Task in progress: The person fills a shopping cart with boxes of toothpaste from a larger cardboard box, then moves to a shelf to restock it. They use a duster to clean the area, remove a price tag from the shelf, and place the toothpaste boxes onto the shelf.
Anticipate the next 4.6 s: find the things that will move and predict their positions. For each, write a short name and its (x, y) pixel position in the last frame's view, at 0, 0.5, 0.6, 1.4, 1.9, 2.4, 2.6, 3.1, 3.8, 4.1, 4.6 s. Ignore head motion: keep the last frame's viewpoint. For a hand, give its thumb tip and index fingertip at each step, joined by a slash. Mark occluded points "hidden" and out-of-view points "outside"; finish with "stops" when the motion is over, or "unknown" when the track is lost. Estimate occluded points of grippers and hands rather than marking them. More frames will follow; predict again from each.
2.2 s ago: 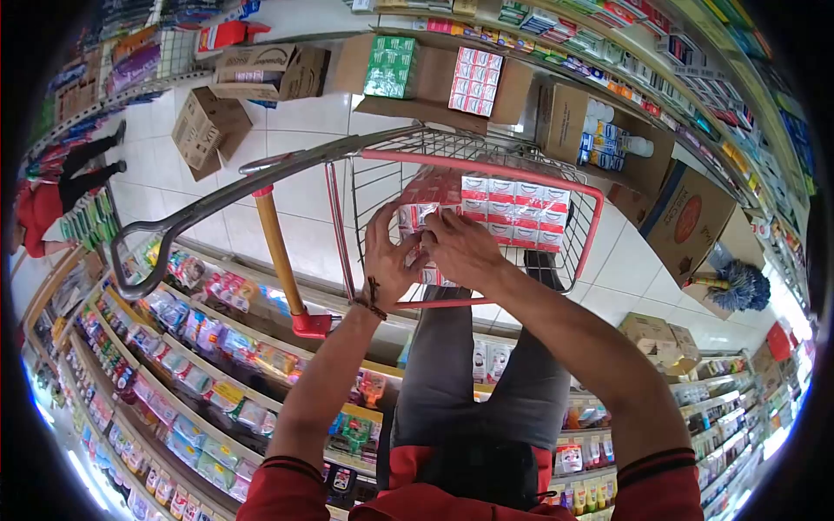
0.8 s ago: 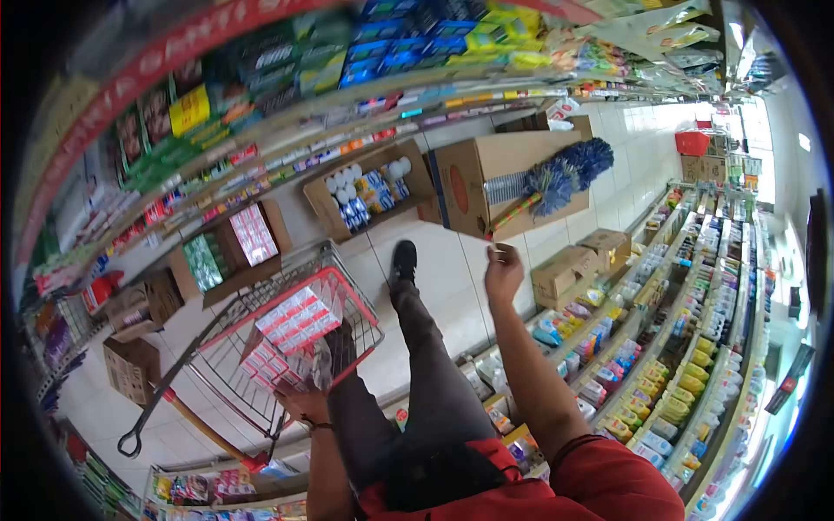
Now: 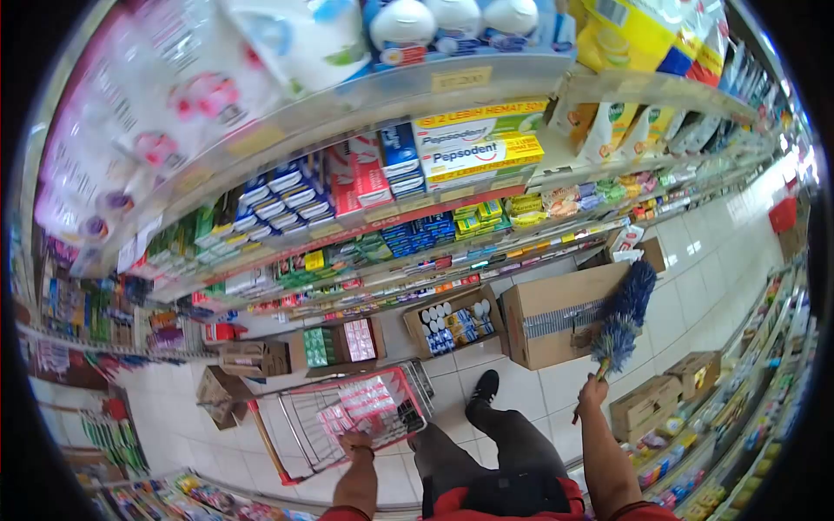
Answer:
blue feather duster: (622, 322) (592, 348) (551, 358) (375, 376) (360, 403) (419, 408) (442, 407) (389, 420) (399, 398) (366, 441) (456, 430)
red and white Pepsodent toothpaste box: hidden (298, 463) (280, 454) (302, 449) (343, 486) (332, 500) (334, 493) (294, 456) (312, 479) (331, 482) (226, 421)
plastic-wrapped pack of toothpaste boxes: (343, 421) (315, 433) stops
left hand: (364, 434)/(348, 434) (265, 473)/(266, 465) (252, 464)/(254, 453) (269, 402)/(292, 409) (337, 454)/(356, 451) (335, 509)/(348, 475) (324, 495)/(345, 467) (298, 476)/(322, 458) (293, 451)/(331, 468) (321, 430)/(342, 432) (237, 416)/(205, 400)
right hand: (590, 374)/(591, 378) (603, 446)/(608, 443) (586, 454)/(595, 456) (479, 482)/(500, 484) (467, 488)/(488, 491) (503, 505)/(521, 508) (512, 512)/(527, 515) outside (472, 506)/(490, 515) outside (502, 511)/(511, 520)

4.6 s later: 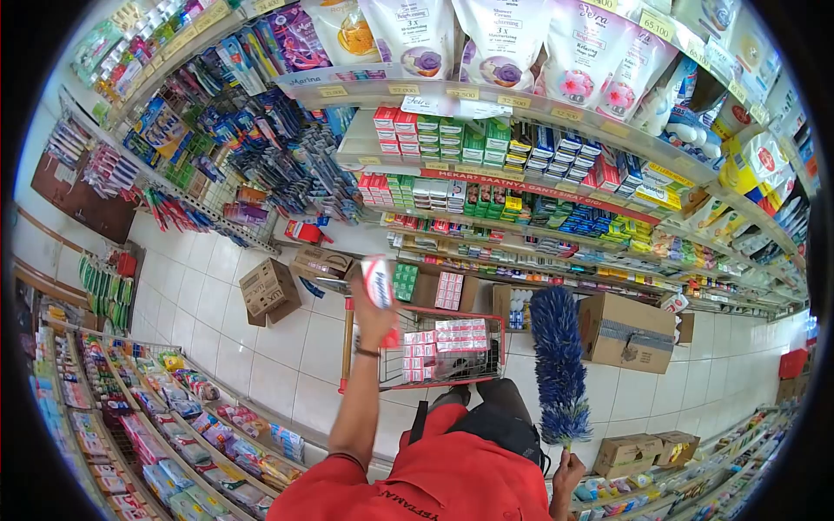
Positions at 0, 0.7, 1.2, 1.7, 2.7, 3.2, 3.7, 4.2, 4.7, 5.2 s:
blue feather duster: (560, 369) (627, 358) (644, 347) (638, 348) (647, 346) stops
red and white Pepsodent toothpaste box: (380, 300) (340, 307) (424, 358) (435, 359) (483, 297) (460, 308) (472, 326) (493, 314) (512, 308) (514, 310)
left hand: (395, 298)/(370, 271) (353, 298)/(323, 287) (437, 368)/(424, 347) (449, 365)/(436, 347) (377, 189)/(358, 158) (358, 174)/(359, 153) (361, 176)/(362, 158) (384, 175)/(386, 158) (388, 177)/(391, 159) (393, 181)/(398, 161)
right hand: (566, 450)/(565, 464) (604, 426)/(596, 431) (611, 354)/(628, 350) (602, 353)/(608, 346) (473, 329)/(481, 304) (455, 337)/(461, 318) (467, 353)/(472, 336) (489, 343)/(492, 322) (524, 337)/(495, 311) (524, 341)/(500, 322)

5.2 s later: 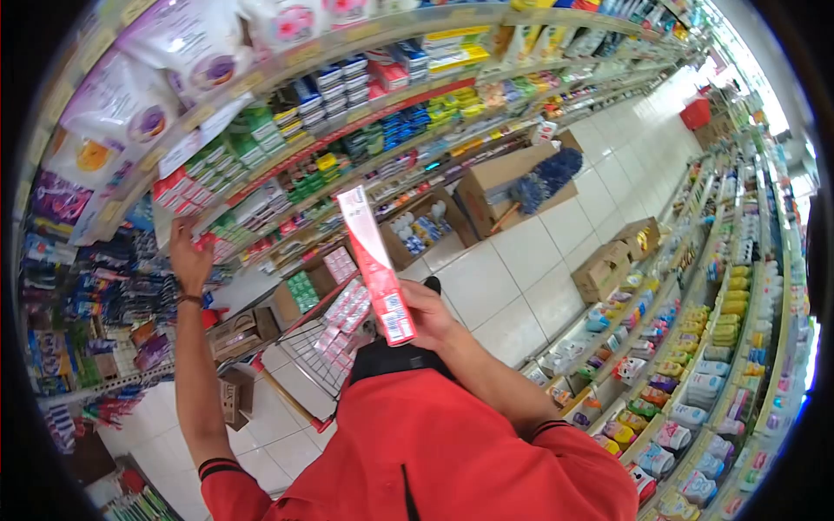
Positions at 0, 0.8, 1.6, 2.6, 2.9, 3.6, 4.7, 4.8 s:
red and white Pepsodent toothpaste box: (377, 266) (432, 237) (468, 219) (368, 258) (358, 307) (384, 279) (451, 199) (446, 205)
yellow price tag: hidden hidden hidden hidden hidden (457, 68) (465, 163) (456, 174)
left hand: (208, 237)/(198, 218) (198, 253)/(203, 214) (365, 187)/(364, 156) (354, 236)/(355, 234) (336, 287)/(341, 288) (369, 259)/(373, 259) (482, 210)/(458, 187) (476, 214)/(453, 190)
right hand: (407, 286)/(375, 284) (455, 253)/(432, 256) (487, 229)/(466, 233) (461, 98)/(457, 72) (464, 94)/(459, 75) (459, 76)/(457, 76) (474, 169)/(473, 157) (463, 172)/(461, 165)

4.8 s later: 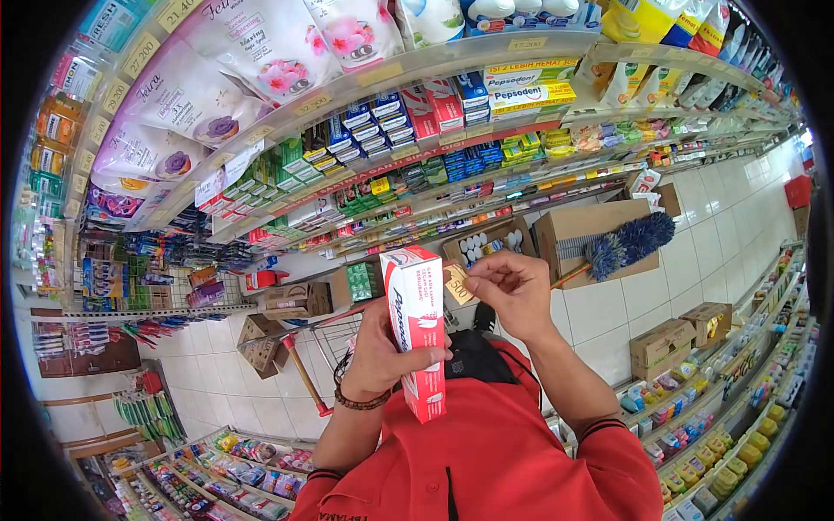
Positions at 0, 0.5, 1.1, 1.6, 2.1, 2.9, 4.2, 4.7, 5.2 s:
red and white Pepsodent toothpaste box: (416, 331) (404, 341) (398, 342) (391, 337) (357, 353) (385, 350) (259, 206) (289, 177) (296, 142)
yellow price tag: (457, 284) (423, 304) (375, 309) (499, 148) (521, 126) (519, 116) (510, 124) hidden hidden
left hand: (442, 353)/(436, 311) (393, 367)/(397, 302) (344, 351)/(362, 303) (344, 330)/(361, 294) (333, 336)/(348, 311) (350, 339)/(357, 321) (202, 219)/(207, 215) (226, 190)/(228, 187) (231, 193)/(226, 192)
right hand: (466, 283)/(468, 273) (433, 289)/(428, 292) (391, 296)/(377, 293) (489, 154)/(488, 148) (520, 138)/(519, 131) (517, 124)/(515, 115) (524, 147)/(507, 118) (526, 312)/(534, 292) (485, 396)/(487, 386)

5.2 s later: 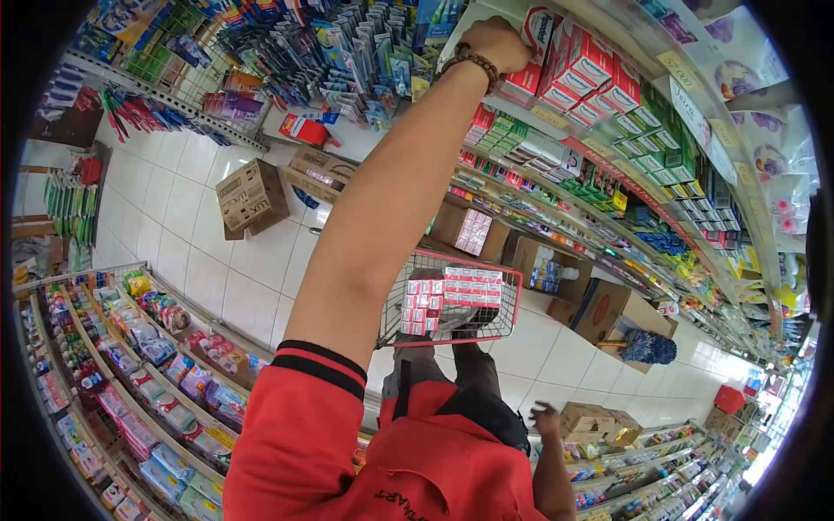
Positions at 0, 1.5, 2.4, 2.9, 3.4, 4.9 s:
blue feather duster: (645, 346) (645, 346) (610, 335) (579, 325) (528, 306) (554, 271)
red and white Pepsodent toothpaste box: hidden hidden hidden (512, 317) (462, 329) (450, 278)
left hand: (531, 53)/(502, 36) (436, 316)/(424, 319) unknown
right hand: (535, 412)/(535, 403) (549, 392)/(548, 388) unknown

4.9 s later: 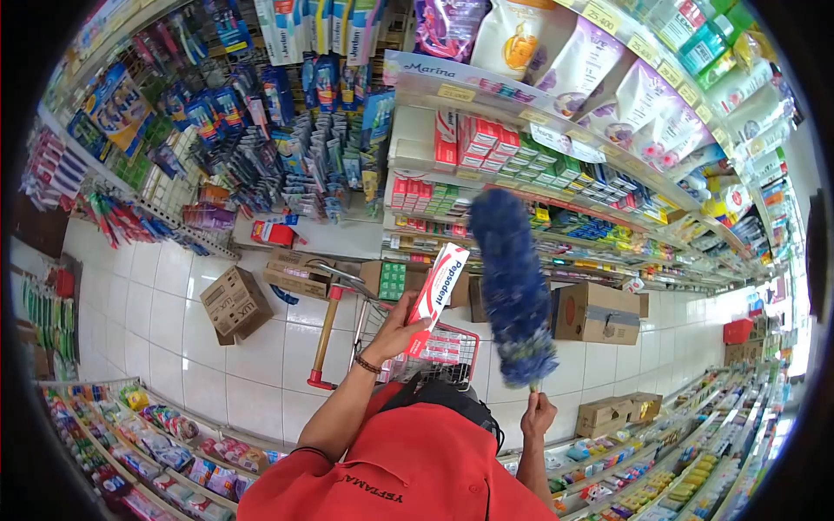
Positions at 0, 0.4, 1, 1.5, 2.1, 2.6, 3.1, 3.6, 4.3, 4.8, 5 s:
blue feather duster: (513, 289) (433, 312) (441, 300) (499, 278) (525, 348) (524, 360) (530, 358) (527, 360) (536, 353) (545, 382) (540, 387)
red and white Pepsodent toothpaste box: (437, 298) (388, 314) (389, 285) (415, 291) (395, 169) (410, 138) (414, 133) (417, 127) (418, 121) (406, 133) (406, 133)
left hand: (426, 316)/(426, 299) (382, 285)/(397, 284) (380, 281)/(397, 278) (411, 304)/(424, 284) (427, 153)/(426, 154) (432, 123)/(414, 123) (442, 114)/(425, 109) (442, 123)/(428, 116) (439, 138)/(432, 124) (420, 353)/(412, 347) (395, 354)/(389, 349)
right hand: (533, 392)/(532, 404) (507, 393)/(514, 405) (486, 392)/(489, 403) (510, 385)/(509, 400) (503, 433)/(496, 446) (501, 443)/(494, 456) (505, 442)/(499, 454) (506, 443)/(501, 455) (512, 434)/(501, 449) (521, 460)/(511, 477) (527, 467)/(519, 481)

